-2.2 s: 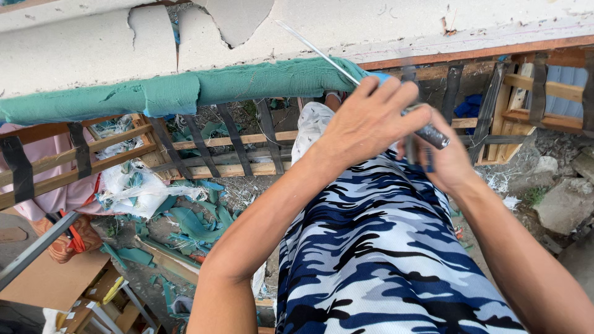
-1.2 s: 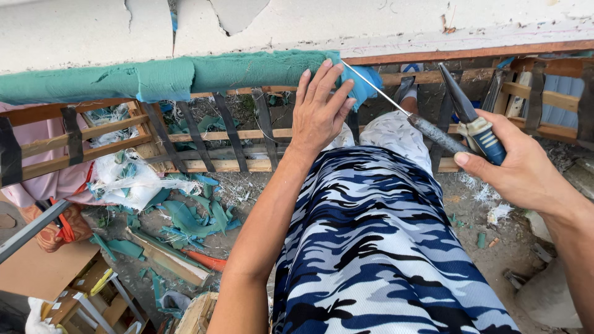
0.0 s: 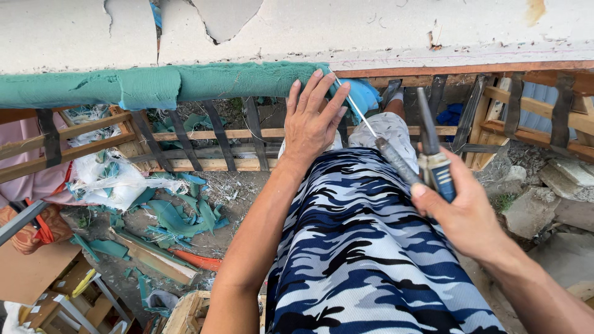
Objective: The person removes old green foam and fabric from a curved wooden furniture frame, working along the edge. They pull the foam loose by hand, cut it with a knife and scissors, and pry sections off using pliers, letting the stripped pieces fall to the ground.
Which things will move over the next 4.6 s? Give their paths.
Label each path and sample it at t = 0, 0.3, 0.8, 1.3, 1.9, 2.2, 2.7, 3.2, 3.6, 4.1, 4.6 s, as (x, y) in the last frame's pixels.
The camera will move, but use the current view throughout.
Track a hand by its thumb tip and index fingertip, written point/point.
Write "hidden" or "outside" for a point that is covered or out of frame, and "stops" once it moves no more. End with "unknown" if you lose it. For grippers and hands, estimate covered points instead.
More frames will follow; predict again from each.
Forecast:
long screwdriver with dark handle: (383, 146) (369, 140) (391, 134) (377, 114) (333, 93) (324, 76) (317, 76) (306, 74) (309, 67) (307, 82) (307, 104)
needle-nose pliers with blue handles: (433, 161) (393, 147) (416, 141) (402, 124) (360, 110) (380, 107) (373, 101) (357, 107) (359, 103) (355, 95) (347, 101)
left hand: (344, 109)/(350, 86) (339, 110)/(346, 86) (346, 95)/(337, 67) (342, 97)/(336, 80) (329, 80)/(333, 76) (331, 78)/(338, 76) (324, 78)/(331, 84) (318, 79)/(300, 67) (324, 60)/(311, 62) (319, 66)/(315, 65) (339, 86)/(308, 79)
right hand: (413, 188)/(423, 151) (378, 161)/(390, 127) (401, 161)/(415, 125) (387, 146)/(403, 110) (354, 137)/(358, 100) (388, 135)/(391, 96) (390, 126)/(387, 83) (343, 110)/(351, 76) (344, 111)/(351, 71) (364, 114)/(366, 81) (329, 94)/(340, 61)

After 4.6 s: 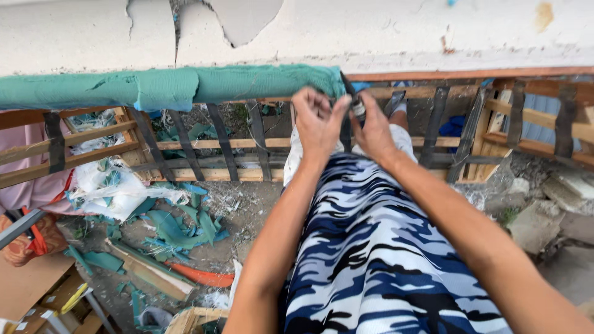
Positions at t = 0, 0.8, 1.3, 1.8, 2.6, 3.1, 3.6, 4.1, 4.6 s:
long screwdriver with dark handle: (317, 109) (373, 119) (414, 127) (450, 132) (414, 135) (421, 103) (360, 6) (329, 149) (328, 169)
needle-nose pliers with blue handles: (357, 107) (388, 128) (508, 163) (562, 181) (517, 225) (492, 168) (506, 123) (407, 103) (402, 76)
left hand: (349, 92)/(318, 86) (322, 106)/(327, 121) (413, 92)/(392, 80) (506, 159)/(499, 145) (467, 157)/(437, 150) (442, 93)/(438, 85) (393, 19)/(376, 40) (324, 160)/(334, 159) (327, 189)/(333, 175)
right hand: (340, 100)/(352, 67) (381, 145)/(383, 115) (473, 181)/(492, 151) (519, 190)/(565, 151) (465, 213)/(510, 202) (466, 163)/(497, 122) (484, 157)/(488, 104) (419, 126)/(407, 88) (425, 89)/(411, 68)

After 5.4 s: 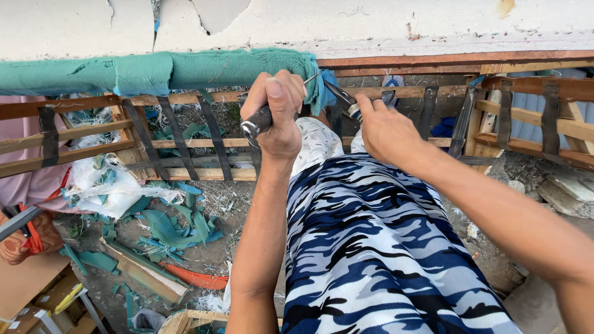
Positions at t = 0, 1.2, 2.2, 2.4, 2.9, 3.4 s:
long screwdriver with dark handle: (280, 102) (403, 61) (358, 200) (312, 150) (263, 125) (292, 136)
needle-nose pliers with blue handles: (354, 109) (351, 113) (369, 78) (361, 61) (357, 108) (335, 121)
left hand: (273, 86)/(286, 106) (447, 45)/(446, 42) (408, 217)/(372, 211) (323, 129)/(322, 133) (309, 105)/(311, 77) (312, 130)/(314, 119)
right hand: (370, 121)/(363, 90) (355, 145)/(354, 108) (383, 85)/(379, 65) (385, 50)/(372, 33) (364, 132)/(358, 94) (340, 144)/(340, 103)

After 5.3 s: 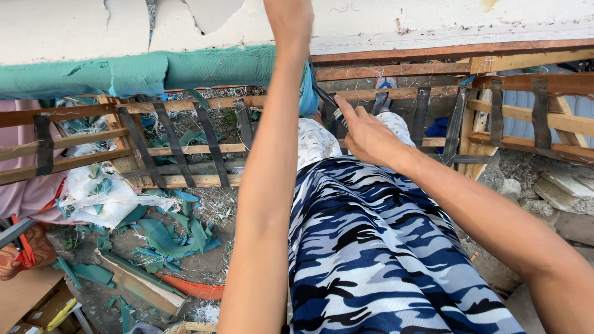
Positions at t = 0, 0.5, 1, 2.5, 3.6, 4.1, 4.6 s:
long screwdriver with dark handle: hidden (267, 100) (279, 120) (251, 101) (272, 116) (300, 141) (289, 126)
needle-nose pliers with blue handles: (339, 113) (366, 91) (358, 100) (343, 104) (338, 108) stops
right hand: (352, 136)/(340, 94) (377, 111)/(364, 87) (357, 118)/(354, 102) (354, 123)/(351, 93) (347, 128)/(348, 97) stops

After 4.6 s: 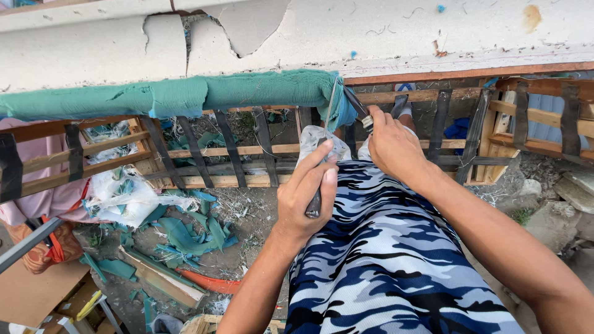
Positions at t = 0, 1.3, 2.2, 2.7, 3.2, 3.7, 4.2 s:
long screwdriver with dark handle: (322, 146) (351, 153) (300, 160) (311, 162) (309, 111) (296, 119) (344, 131)
needle-nose pliers with blue handles: (367, 120) (367, 115) (378, 97) (374, 102) (369, 106) (370, 111) (384, 128)
left hand: (330, 171)/(332, 168) (370, 177)/(365, 180) (347, 181)/(335, 182) (329, 134)/(325, 118) (315, 102)/(327, 75) (315, 102)/(310, 91) (374, 168)/(378, 161)
right hand: (373, 138)/(374, 107) (369, 135)/(374, 105) (384, 117)/(384, 87) (366, 118)/(370, 90) (365, 115)/(362, 83) (379, 127)/(375, 98) (373, 143)/(369, 125)

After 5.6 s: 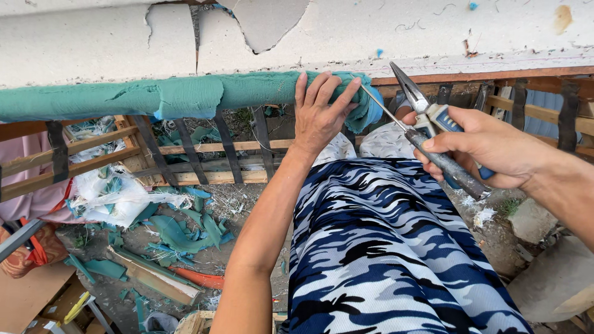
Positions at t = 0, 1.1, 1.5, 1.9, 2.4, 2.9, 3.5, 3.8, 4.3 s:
long screwdriver with dark handle: (414, 136) (378, 140) (396, 147) (373, 146) (421, 148) (406, 146) (378, 143) (416, 162) (386, 159)
needle-nose pliers with blue handles: (431, 114) (390, 134) (412, 132) (385, 122) (436, 138) (401, 123) (380, 138) (419, 143) (393, 140)
green upholstery fabric with blue foam: (212, 95) (211, 95) (211, 95) (213, 94) (210, 95) (202, 96) (200, 98) (198, 97) (196, 95)
left hand: (355, 104)/(361, 80) (353, 101)/(362, 83) (358, 102)/(362, 79) (359, 99)/(363, 74) (352, 114)/(366, 86) (330, 114)/(347, 103) (348, 114)/(322, 108) (352, 101)/(323, 99) (346, 103)/(319, 100)
right hand: (426, 142)/(409, 125) (371, 154)/(378, 128) (397, 150)/(389, 135) (363, 141)/(369, 117) (411, 158)/(418, 131) (392, 151)/(392, 128) (379, 153)/(384, 122) (406, 168)/(411, 136) (380, 161)/(379, 156)

